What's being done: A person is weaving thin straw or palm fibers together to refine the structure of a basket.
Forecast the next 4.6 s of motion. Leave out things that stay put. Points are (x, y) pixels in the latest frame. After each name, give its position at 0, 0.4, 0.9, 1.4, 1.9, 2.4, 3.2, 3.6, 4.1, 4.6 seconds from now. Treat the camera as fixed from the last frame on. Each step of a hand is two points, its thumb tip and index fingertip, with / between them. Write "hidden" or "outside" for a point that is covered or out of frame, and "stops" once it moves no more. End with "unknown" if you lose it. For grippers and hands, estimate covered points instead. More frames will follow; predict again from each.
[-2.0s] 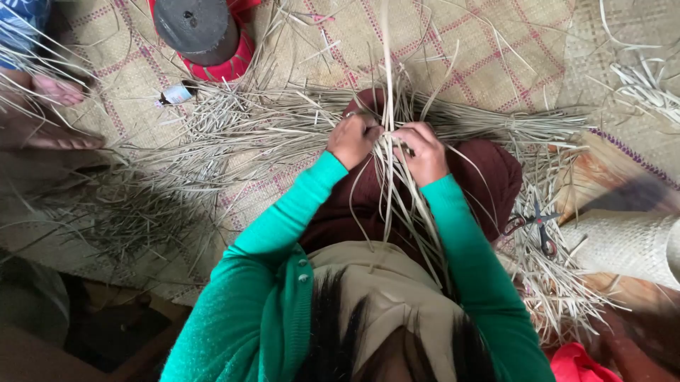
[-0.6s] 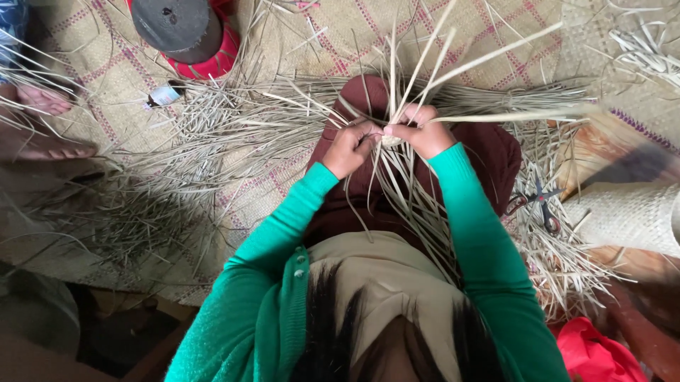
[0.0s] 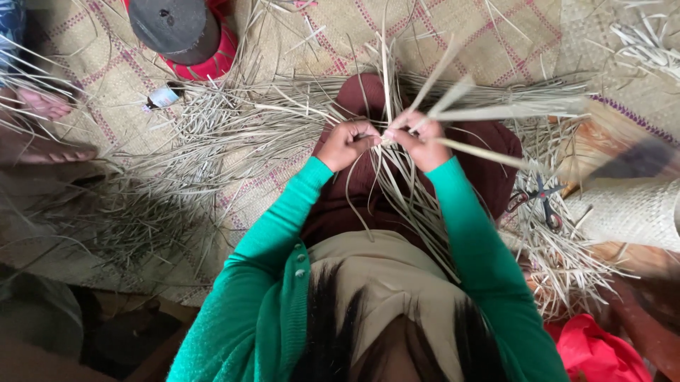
partly woven straw basket: (388, 141) (381, 143) (386, 138) (388, 135) (389, 135) (386, 128) (389, 127) (384, 128) (387, 129) (391, 130)
left hand: (378, 142)/(379, 143) (374, 135)/(375, 139) (381, 140)/(382, 139) (379, 134)/(379, 133) (385, 136)/(380, 138) (379, 123)/(380, 132) (385, 122)/(385, 127) (375, 112)/(377, 122) (386, 118)/(378, 130) (383, 123)/(381, 131)
right hand: (390, 134)/(390, 129) (383, 153)/(379, 149) (387, 124)/(393, 121) (391, 126)/(394, 122) (386, 127)/(388, 121) (388, 115)/(390, 113) (390, 107)/(392, 107) (386, 125)/(389, 123) (388, 111)/(392, 114) (391, 113)/(392, 113)

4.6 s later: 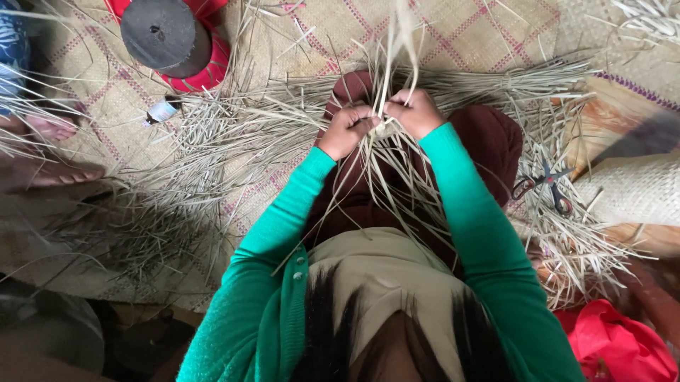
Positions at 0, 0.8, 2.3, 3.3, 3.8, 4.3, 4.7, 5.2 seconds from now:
left hand: (377, 120)/(376, 128) (386, 130)/(380, 136) (392, 135)/(384, 131) (393, 139)/(381, 135) (394, 139)/(380, 135) (396, 139)/(386, 130) (400, 132)/(380, 100) (397, 132)/(389, 130)
right hand: (386, 109)/(387, 109) (387, 107)/(390, 106) (403, 118)/(402, 114) (401, 124)/(405, 127) (405, 124)/(401, 122) (403, 126)/(402, 125) (404, 123)/(402, 123) (404, 120)/(400, 123)

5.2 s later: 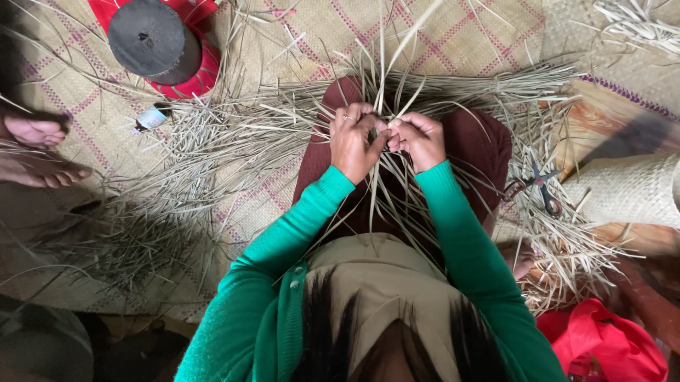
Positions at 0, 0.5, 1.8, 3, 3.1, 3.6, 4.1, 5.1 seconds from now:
partly woven straw basket: (382, 127) (379, 126) (375, 131) (396, 143) stops
left hand: (390, 133)/(382, 132) (381, 126)/(375, 117) (388, 141)/(387, 140) (421, 179)/(423, 174) (423, 180)/(425, 176) (427, 179)/(426, 178) (429, 179)/(426, 179) (420, 170)/(425, 174)
right hand: (397, 121)/(393, 125) (386, 128)/(388, 121) (387, 172)/(385, 158) (421, 166)/(421, 157) (417, 168)/(421, 160) (423, 162)/(425, 158) (424, 155)/(425, 153) (423, 158)/(415, 155)

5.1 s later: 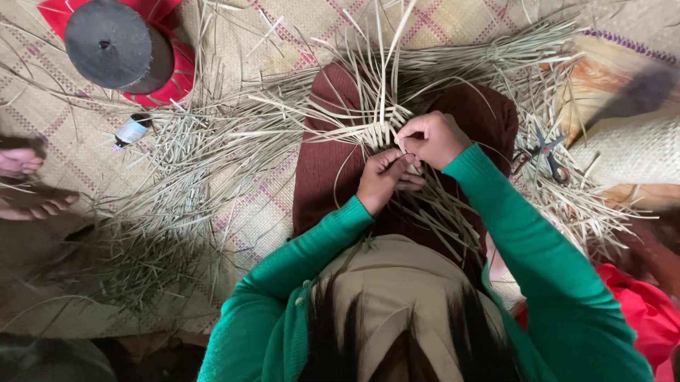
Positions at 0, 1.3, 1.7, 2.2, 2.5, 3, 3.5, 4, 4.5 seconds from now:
partly woven straw basket: (380, 133) (368, 120) (371, 127) (372, 134) (358, 140) (354, 149) (361, 150) (369, 141) (386, 129)
left hand: (407, 158)/(413, 162) (378, 123)/(363, 99) (385, 139)/(367, 113) (374, 147)/(376, 132) (362, 154)/(355, 129) (352, 156)/(349, 144) (355, 153)/(360, 148) (369, 147)/(371, 144) (391, 137)/(389, 130)
right hand: (408, 145)/(399, 143) (371, 126)/(376, 111) (377, 140)/(386, 135) (379, 154)/(377, 151) (360, 160)/(365, 155) (354, 170)/(353, 167) (363, 168)/(359, 171) (378, 148)/(376, 147) (403, 137)/(402, 135)

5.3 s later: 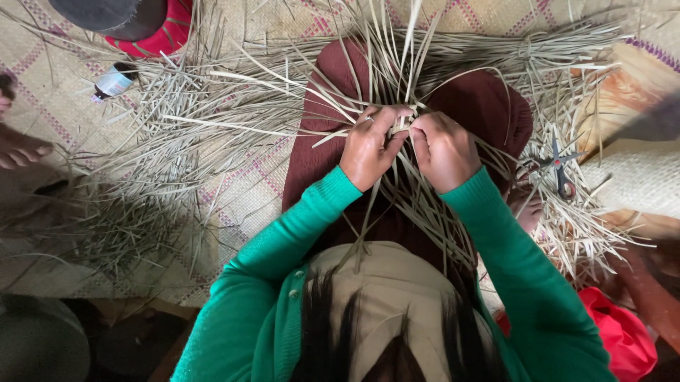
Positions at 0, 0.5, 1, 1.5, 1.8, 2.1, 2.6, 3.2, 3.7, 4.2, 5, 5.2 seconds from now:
partly woven straw basket: (404, 122) (407, 126) (405, 127) (403, 123) (403, 120) (398, 121) (394, 117) (396, 114) (395, 114) (400, 112) (401, 107) (395, 105)
left hand: (409, 131)/(411, 110) (413, 130)/(413, 124) (406, 132)/(404, 138) (400, 123)/(401, 129) (401, 124)/(403, 125) (399, 125)/(401, 121) (395, 119)/(396, 114) (399, 114)/(401, 112) (398, 114)/(400, 112) (397, 117)/(400, 113) (396, 109)/(396, 112) (393, 109)/(392, 111)
right hand: (414, 130)/(416, 132) (422, 133)/(419, 133) (417, 140)/(414, 136) (420, 141)/(413, 135) (410, 128)/(407, 125) (402, 129)/(404, 125) (398, 121)/(405, 117) (407, 107)/(410, 108) (407, 102)/(409, 102) (426, 92)/(416, 89) (417, 83)/(416, 80) (407, 91)/(405, 91)

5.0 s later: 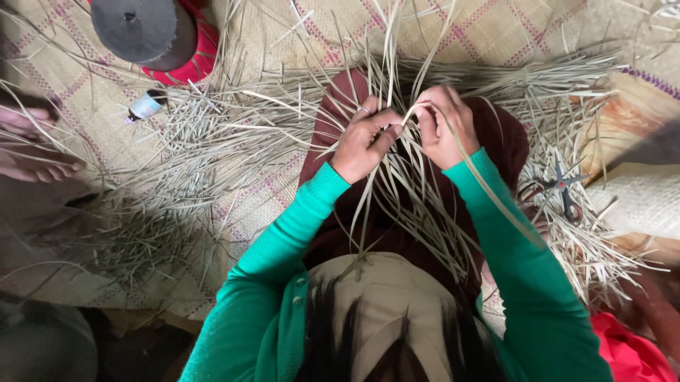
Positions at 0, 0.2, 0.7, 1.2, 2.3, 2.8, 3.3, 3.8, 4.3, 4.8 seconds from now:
partly woven straw basket: (404, 127) (398, 126) (399, 129) (402, 128) (379, 126) (383, 130) (380, 162) (382, 125) (374, 138) (372, 138)
left hand: (398, 129)/(399, 132) (396, 129)/(395, 131) (401, 137)/(399, 132) (401, 133)/(398, 128) (374, 128)/(373, 129) (388, 137)/(385, 133) (374, 133)/(378, 124) (376, 128)/(374, 130) (351, 154)/(331, 154) (365, 135)/(356, 137)
right hand: (418, 106)/(417, 104) (409, 113)/(407, 114) (405, 132)/(408, 129) (417, 122)/(418, 126) (390, 139)/(392, 131) (400, 135)/(399, 138) (286, 107)/(251, 98) (402, 130)/(397, 125) (388, 126)/(383, 124) (388, 137)/(378, 128)

